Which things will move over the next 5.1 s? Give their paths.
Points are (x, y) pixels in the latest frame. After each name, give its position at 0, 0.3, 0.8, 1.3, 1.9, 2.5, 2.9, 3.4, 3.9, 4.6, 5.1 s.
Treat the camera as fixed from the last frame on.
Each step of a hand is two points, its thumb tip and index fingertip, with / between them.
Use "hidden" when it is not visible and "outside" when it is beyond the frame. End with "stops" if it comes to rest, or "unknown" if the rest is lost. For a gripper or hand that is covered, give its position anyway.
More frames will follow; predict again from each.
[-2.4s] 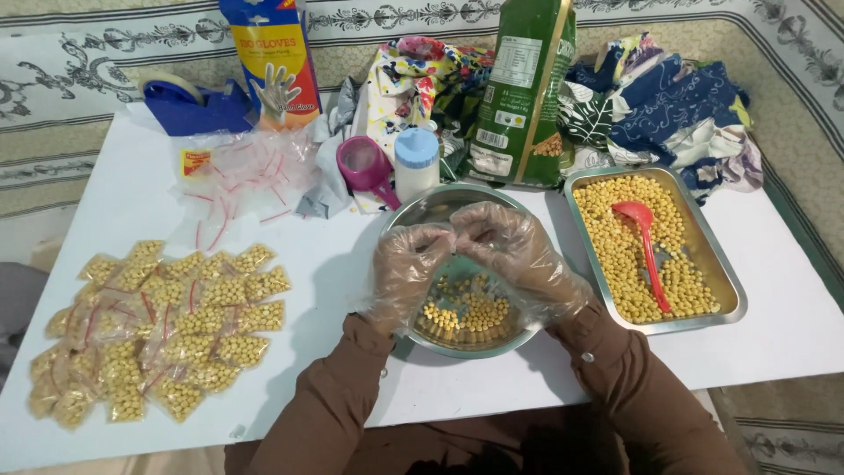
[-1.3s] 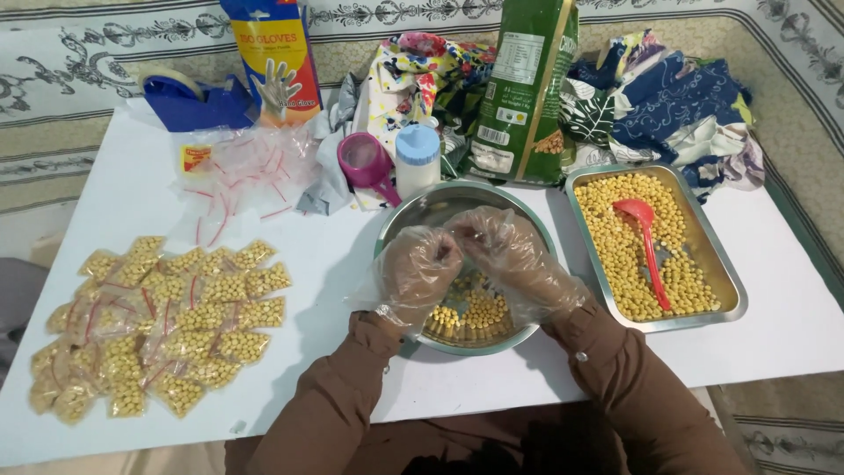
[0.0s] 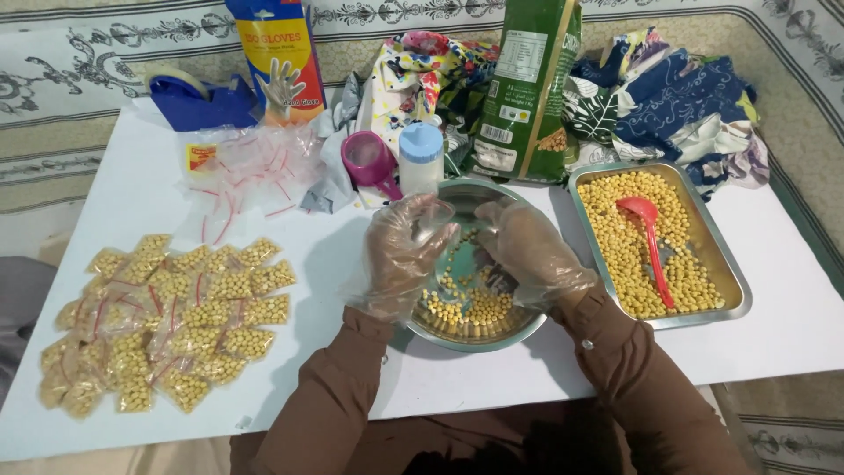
small clear zip bag for chickpeas: (433, 224) (427, 225) (424, 228) (437, 228) (447, 236) (450, 239) (444, 237) (432, 209) (444, 221) (443, 225) (449, 228)
left hand: (460, 229)/(441, 199) (455, 222)/(433, 193) (448, 224)/(430, 193) (458, 241)/(448, 204) (459, 249)/(454, 213) (461, 252)/(455, 217) (461, 250)/(452, 212) (451, 208)/(431, 170) (468, 237)/(457, 189) (464, 239)/(464, 200) (460, 243)/(466, 205)
right hand: (486, 244)/(474, 219) (459, 268)/(442, 258) (452, 315)/(452, 306) (462, 323)/(468, 268) (495, 253)/(486, 247) (450, 242)/(434, 229) (447, 243)/(433, 227) (470, 246)/(456, 232) (463, 316)/(450, 314) (475, 294)/(460, 293) (478, 236)/(466, 228)

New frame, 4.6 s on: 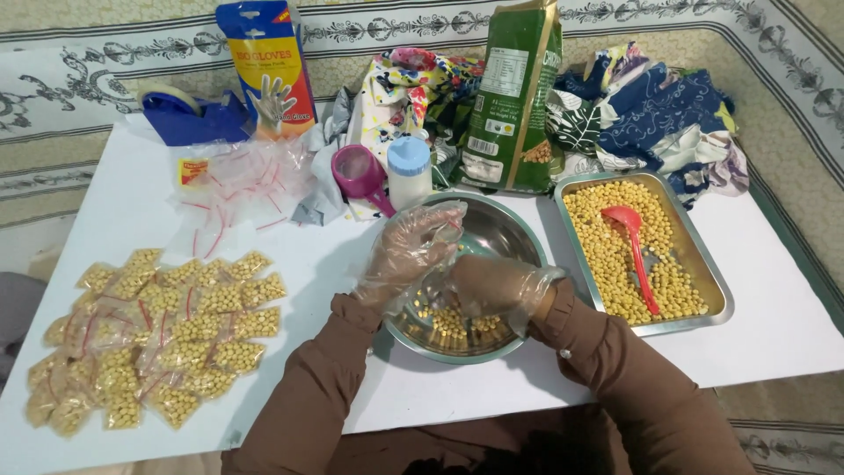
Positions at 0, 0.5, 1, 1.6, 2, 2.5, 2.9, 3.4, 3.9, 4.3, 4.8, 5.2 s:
small clear zip bag for chickpeas: (442, 235) (448, 238) (447, 243) (442, 239) (432, 225) (428, 224) (426, 227) (429, 229) (448, 245) (449, 252) (449, 253) (437, 234)
left hand: (463, 248)/(462, 210) (459, 252)/(464, 215) (452, 257)/(461, 227) (454, 255)/(460, 218) (445, 233)/(441, 202) (441, 230)/(445, 200) (445, 226)/(442, 199) (449, 227)/(449, 208) (441, 256)/(461, 224) (454, 258)/(454, 233) (454, 258)/(460, 232) (455, 227)/(452, 211)
right hand: (474, 302)/(459, 302) (477, 245)/(464, 237) (457, 247)/(441, 229) (490, 271)/(486, 267) (467, 245)/(453, 218) (455, 306)/(439, 287) (475, 326)/(465, 294) (473, 301)/(464, 301) (490, 272)/(478, 268) (463, 248)/(447, 241) (466, 249)/(445, 239) (477, 240)/(463, 228)

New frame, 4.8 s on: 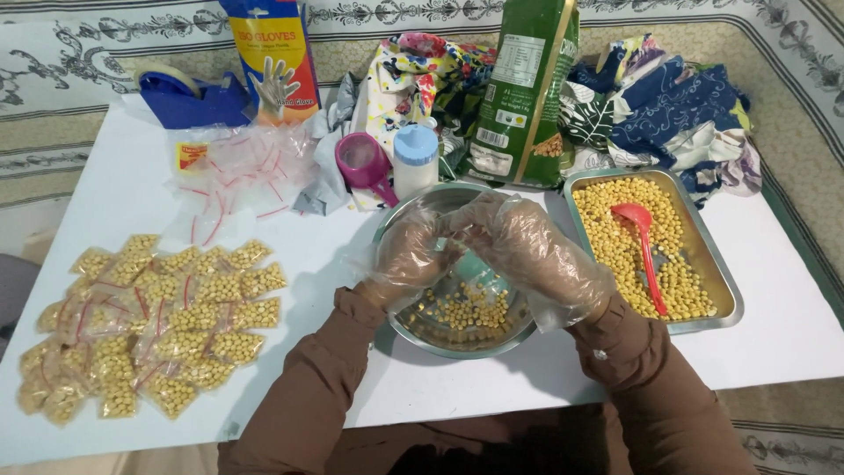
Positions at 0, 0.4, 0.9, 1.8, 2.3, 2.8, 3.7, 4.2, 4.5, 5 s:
small clear zip bag for chickpeas: (450, 245) (438, 225) (438, 224) (433, 222) (436, 223) (446, 238) (443, 233) (440, 231) (442, 231) (448, 242)
left hand: (455, 251)/(461, 224) (456, 219)/(454, 202) (447, 237)/(451, 201) (459, 223)/(454, 201) (449, 231)/(454, 202) (449, 243)/(446, 232) (463, 229)/(462, 218) (455, 233)/(455, 205) (458, 237)/(456, 208) (467, 246)/(452, 236)
right hand: (468, 242)/(447, 232) (480, 233)/(466, 221) (476, 279)/(485, 270) (465, 299)/(414, 301) (481, 281)/(483, 283) (458, 241)/(454, 236) (461, 252)/(465, 244) (479, 293)/(464, 297) (470, 290)/(475, 291) (482, 249)/(479, 252)

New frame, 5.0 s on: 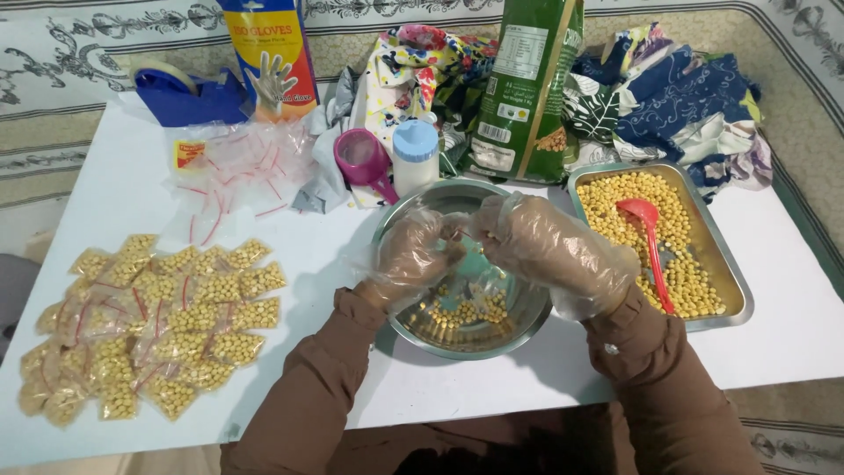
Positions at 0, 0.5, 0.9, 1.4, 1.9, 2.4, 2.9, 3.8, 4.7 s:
small clear zip bag for chickpeas: (451, 240) (449, 242) (448, 227) (441, 220) (442, 222) (438, 230) (431, 221) (448, 250) (439, 229)
left hand: (471, 244)/(455, 234) (471, 239)/(461, 223) (461, 227)/(460, 202) (457, 226)/(452, 194) (456, 221)/(453, 197) (441, 210)/(446, 188) (459, 228)/(452, 199) (461, 245)/(461, 236) (462, 228)/(457, 208)
right hand: (486, 248)/(483, 251) (455, 238)/(446, 234) (474, 227)/(471, 217) (462, 281)/(456, 271) (468, 306)/(435, 308) (467, 309)/(457, 311) (469, 301)/(446, 302) (462, 243)/(448, 237) (507, 262)/(493, 263)

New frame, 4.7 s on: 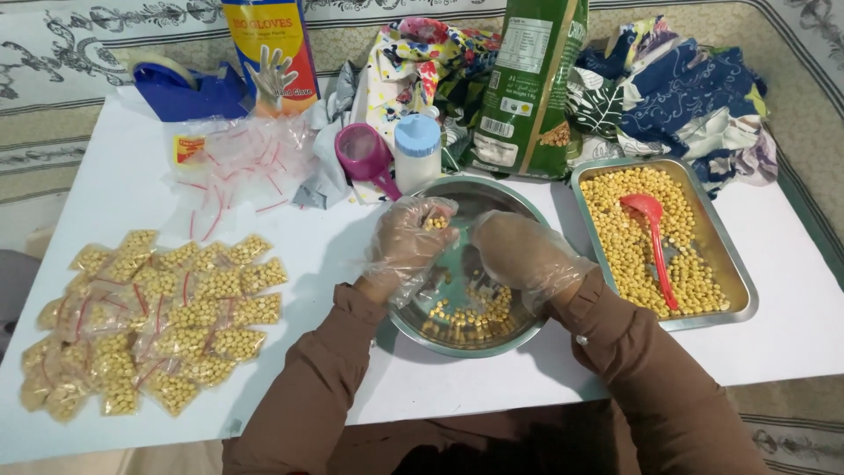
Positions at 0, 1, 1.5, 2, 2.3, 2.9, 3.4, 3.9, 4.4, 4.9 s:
small clear zip bag for chickpeas: (437, 226) (433, 227) (444, 236) (448, 248) (447, 249) (452, 246) (453, 232) stops
left hand: (460, 224)/(455, 204) (454, 228)/(446, 208) (458, 235)/(453, 221) (456, 256)/(447, 236) (462, 260)/(446, 239) (474, 260)/(463, 234) (471, 245)/(459, 216) (467, 244)/(460, 224) (461, 224)/(456, 220) (455, 223)/(456, 224)
right hand: (506, 258)/(491, 259) (461, 301)/(451, 303) (483, 271)/(474, 276) (458, 233)/(444, 228) (457, 240)/(447, 235) (461, 238)/(456, 228) (467, 222)/(459, 215) (474, 228)/(458, 220) (476, 209)/(455, 207) (475, 222)/(466, 211)

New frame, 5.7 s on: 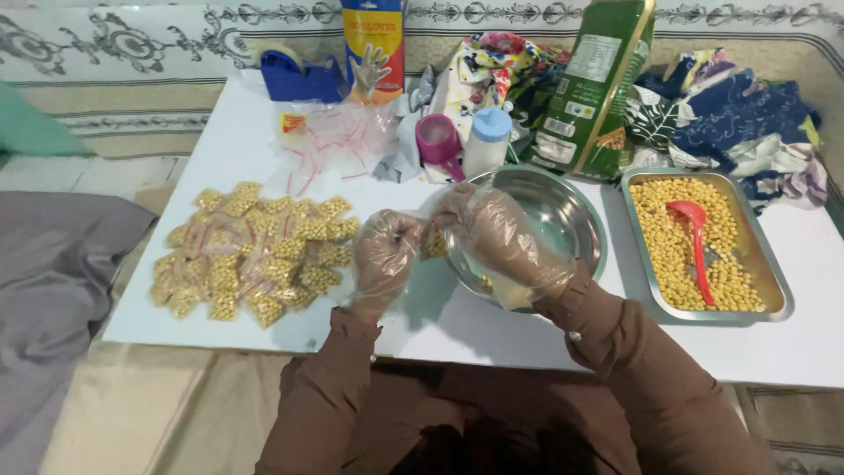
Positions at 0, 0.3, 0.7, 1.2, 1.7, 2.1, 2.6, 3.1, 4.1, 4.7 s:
small clear zip bag for chickpeas: (434, 241) (361, 266) (306, 287) (310, 278) stops
red plastic spoon: (698, 241) (698, 241) (698, 241) (698, 241) (698, 241) (698, 241) (698, 241) (698, 241) (685, 220) (712, 219)
left hand: (418, 227)/(419, 233) (329, 258)/(334, 260) (278, 280)/(282, 285) (186, 209)/(196, 209) (234, 215)/(237, 209) (241, 203)/(241, 210) (281, 206)/(271, 181) (448, 172)/(443, 134) (682, 243)/(683, 201) (684, 247)/(688, 211)
right hand: (437, 225)/(434, 221) (352, 247)/(347, 242) (262, 238)/(277, 240) (252, 191)/(260, 187) (232, 210)/(234, 214) (250, 211)/(242, 204) (301, 231)/(291, 209) (461, 159)/(453, 140) (717, 240)/(712, 214) (765, 225)/(766, 211)

